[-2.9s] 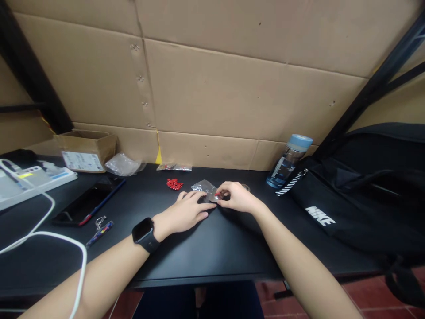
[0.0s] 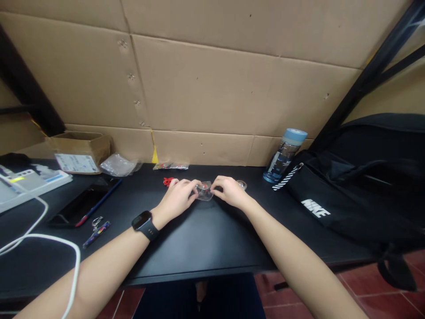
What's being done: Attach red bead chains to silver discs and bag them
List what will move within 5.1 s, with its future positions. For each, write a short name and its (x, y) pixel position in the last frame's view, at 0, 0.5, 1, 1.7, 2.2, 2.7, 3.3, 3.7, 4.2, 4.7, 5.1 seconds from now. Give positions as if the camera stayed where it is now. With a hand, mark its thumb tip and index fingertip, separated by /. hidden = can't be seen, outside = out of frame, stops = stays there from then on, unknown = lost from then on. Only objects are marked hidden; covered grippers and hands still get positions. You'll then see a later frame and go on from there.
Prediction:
clear plastic bag: (204, 191) (202, 191) (205, 192) (203, 195) (204, 186) (203, 182) (194, 166) stops
clear plastic bag: hidden hidden hidden hidden hidden hidden hidden hidden (109, 156) (173, 154) (201, 176)
left hand: (196, 194)/(202, 187) (192, 192)/(192, 179) (198, 191)/(199, 192) (201, 200)/(202, 193) (192, 196)/(197, 190) (194, 197)/(197, 194) (186, 188)/(190, 186) (142, 172)/(139, 167) (117, 161)/(102, 147) (175, 175)/(181, 157) (191, 187)/(200, 173)
right hand: (212, 191)/(211, 192) (212, 191)/(214, 195) (218, 193)/(204, 189) (204, 195)/(205, 194) (210, 191)/(206, 180) (211, 183)/(205, 183) (200, 167)/(197, 166) (200, 169)/(199, 167) (233, 169)/(232, 168) (240, 188)/(237, 178) (240, 191)/(235, 181)

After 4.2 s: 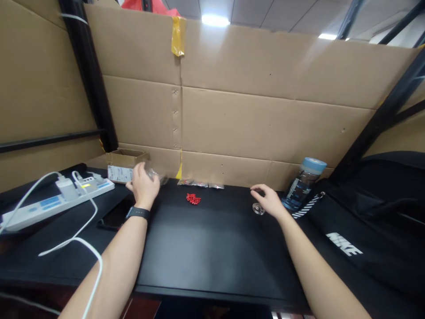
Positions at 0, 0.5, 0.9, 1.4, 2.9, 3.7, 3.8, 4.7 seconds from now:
clear plastic bag: (149, 171) (201, 174) (223, 196) (220, 203) (223, 205) (223, 205) (223, 205) hidden
silver disc: (258, 208) (259, 207) (259, 208) (258, 207) (258, 204) (247, 196) (246, 195) (225, 201)
red bead chain: hidden hidden hidden hidden hidden (194, 194) (195, 193) (219, 203)
left hand: (154, 175)/(146, 163) (201, 193)/(208, 177) (214, 205)/(223, 193) (212, 211)/(223, 196) (190, 198)/(192, 197) (196, 191)/(193, 193) (197, 189)/(195, 191) (219, 203)/(218, 202)
right hand: (252, 192)/(250, 190) (258, 212)/(255, 201) (258, 215)/(252, 204) (258, 214)/(253, 205) (261, 210)/(255, 197) (247, 205)/(244, 190) (245, 205)/(243, 190) (223, 214)/(224, 194)

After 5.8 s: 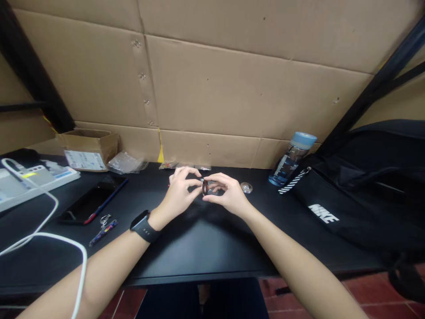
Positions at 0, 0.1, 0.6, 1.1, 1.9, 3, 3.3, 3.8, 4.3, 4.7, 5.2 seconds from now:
red bead chain: (203, 185) (203, 185) (204, 185) (207, 185) (208, 186) (207, 190) (207, 192) (206, 195) (204, 188) (205, 191) (206, 193)
left hand: (204, 187)/(204, 189) (204, 187)/(205, 190) (203, 186)/(205, 187) (204, 184)/(203, 186) (206, 188)/(206, 188) (212, 194)/(211, 183) (212, 197)/(212, 185) (211, 200)/(211, 188) (209, 193)/(205, 179) (210, 196)/(209, 183) (210, 198)/(210, 187)
right hand: (204, 200)/(204, 180) (205, 201)/(204, 180) (205, 200)/(205, 181) (211, 186)/(210, 186) (211, 188)/(212, 191) (213, 188)/(213, 191) (213, 191)/(215, 193) (213, 194)/(215, 197) (212, 191)/(211, 191) (212, 191)/(212, 193) (214, 193)/(215, 196)

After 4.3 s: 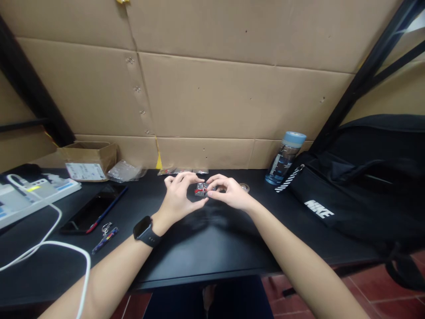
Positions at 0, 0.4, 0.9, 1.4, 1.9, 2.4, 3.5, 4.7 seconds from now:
silver disc: (205, 190) (206, 193) (207, 195) (206, 195) (203, 191) (204, 191) (228, 188) (228, 188)
red bead chain: (201, 191) (201, 194) (202, 195) (203, 196) (206, 191) (210, 191) (229, 185) (229, 185)
left hand: (205, 196)/(201, 182) (206, 199)/(205, 186) (207, 200)/(206, 190) (208, 201)/(207, 189) (204, 198)/(202, 184) (206, 199)/(204, 186) (179, 184)/(179, 186) (177, 194)/(175, 188)
right hand: (208, 194)/(207, 193) (208, 193)/(209, 195) (210, 196)/(211, 198) (212, 197)/(211, 197) (217, 187)/(217, 188) (213, 191)/(214, 192) (235, 180)/(233, 180) (243, 193)/(240, 184)

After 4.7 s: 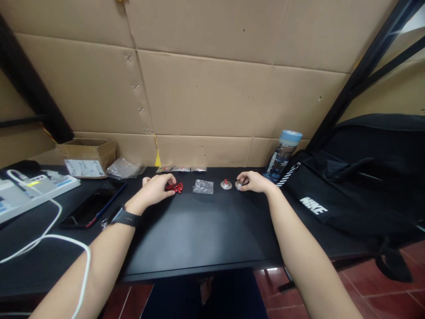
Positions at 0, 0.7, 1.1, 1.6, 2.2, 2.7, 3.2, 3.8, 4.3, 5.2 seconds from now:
silver disc: (239, 184) (238, 181) (210, 176) (200, 179) (200, 181) (201, 183) (201, 183) (198, 184) (201, 184) (202, 187)
red bead chain: (172, 187) (175, 184) (196, 181) (199, 184) (199, 185) (201, 186) stops
left hand: (175, 191)/(173, 185) (173, 182)/(174, 183) (193, 180)/(195, 180) (199, 184)/(200, 183) (199, 185)/(199, 185) (201, 186)/(201, 187) (201, 187)/(201, 189) (199, 187)/(197, 189) (203, 188)/(198, 179) (205, 196)/(206, 181)
right hand: (241, 190)/(238, 181) (241, 185)/(238, 177) (216, 187)/(211, 170) (205, 194)/(203, 173) (204, 196)/(201, 175) (204, 196)/(201, 176) (204, 197)/(200, 177) (202, 197)/(198, 177) (206, 195)/(201, 176) (207, 188)/(206, 189)

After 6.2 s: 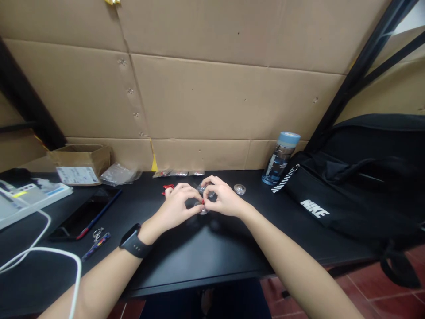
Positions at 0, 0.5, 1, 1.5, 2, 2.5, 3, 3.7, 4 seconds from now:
silver disc: hidden (224, 189) (224, 189) (214, 184) (207, 188) (204, 190) (200, 204) (198, 211) (198, 210)
red bead chain: hidden hidden (225, 186) (217, 183) (212, 189) (207, 187) (202, 205) (202, 216) (202, 215)
silver disc: (203, 209) (199, 206) (197, 201) (197, 201) (199, 190) (200, 190) (198, 205) (197, 212) (195, 211)
red bead chain: (203, 203) (200, 201) (196, 195) (197, 195) (195, 191) (197, 192) (196, 205) (194, 212) (193, 213)
left hand: (202, 206)/(201, 205) (200, 200)/(200, 201) (196, 195)/(197, 197) (196, 195)/(197, 196) (195, 190)/(194, 190) (196, 191)/(197, 192) (197, 205)/(195, 206) (195, 213)/(195, 210) (195, 224)/(194, 213)
right hand: (203, 205)/(206, 204) (224, 185)/(219, 180) (226, 187)/(224, 186) (219, 183)/(218, 181) (212, 187)/(212, 183) (206, 187)/(208, 180) (200, 207)/(199, 195) (199, 214)/(197, 208) (199, 212)/(196, 207)

